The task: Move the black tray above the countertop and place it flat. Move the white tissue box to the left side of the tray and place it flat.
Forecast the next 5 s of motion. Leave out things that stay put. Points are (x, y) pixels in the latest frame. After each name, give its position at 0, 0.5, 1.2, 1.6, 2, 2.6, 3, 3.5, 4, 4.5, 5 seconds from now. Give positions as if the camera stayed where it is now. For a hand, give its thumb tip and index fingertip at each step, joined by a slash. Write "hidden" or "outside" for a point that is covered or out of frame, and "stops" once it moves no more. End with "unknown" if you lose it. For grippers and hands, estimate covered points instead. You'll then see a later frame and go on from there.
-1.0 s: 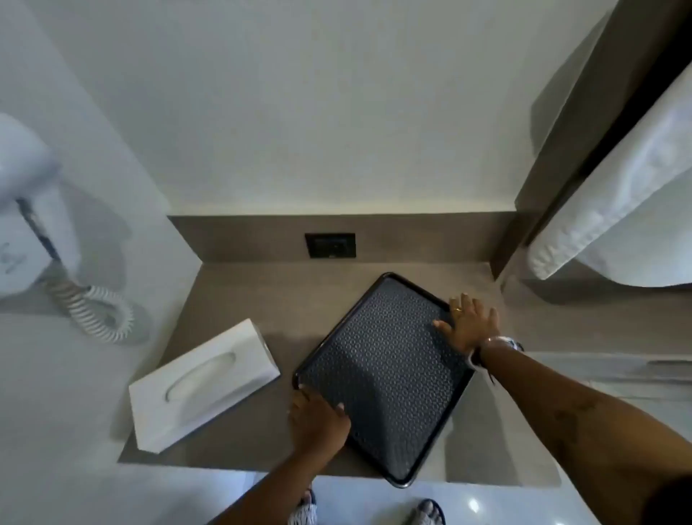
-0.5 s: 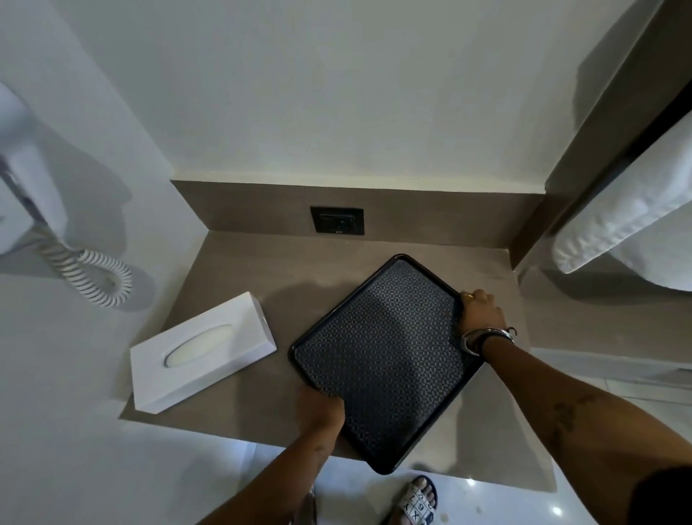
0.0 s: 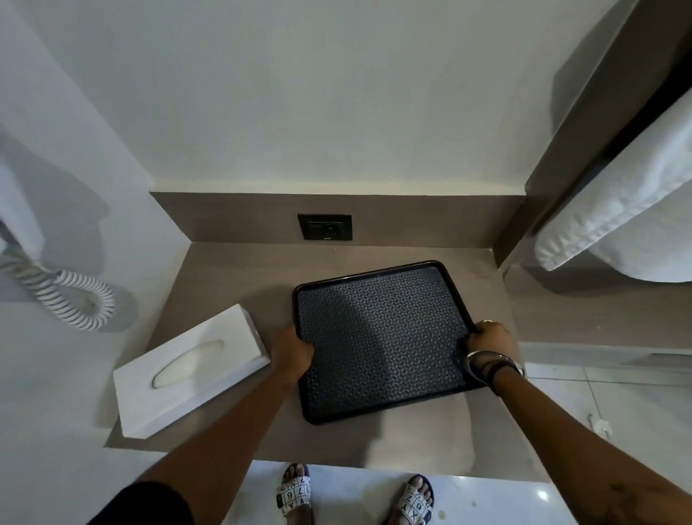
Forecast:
black tray: (384, 339) (372, 346) (372, 345) (372, 337) (374, 308) (373, 298) stops
white tissue box: (190, 368) (190, 368) (190, 368) (190, 368) (190, 368) (190, 368) (190, 368) (192, 366) (188, 341) (187, 284) (183, 287)
left hand: (304, 343)/(311, 348) (294, 339)/(298, 341) (358, 424)/(342, 379) (352, 422)/(339, 378) (358, 385)/(343, 347) (358, 371)/(343, 333) (286, 349)/(264, 302) (207, 403)/(200, 324) (213, 362)/(185, 302) (218, 287)/(170, 260) (223, 290)/(185, 265)
right hand: (475, 341)/(470, 342) (461, 370)/(459, 365) (375, 419)/(402, 386) (370, 415)/(399, 379) (373, 380)/(399, 344) (376, 364)/(399, 330) (308, 417)/(318, 376) (256, 427)/(274, 374) (257, 427)/(274, 375) (258, 422)/(274, 375) (261, 422)/(277, 376)

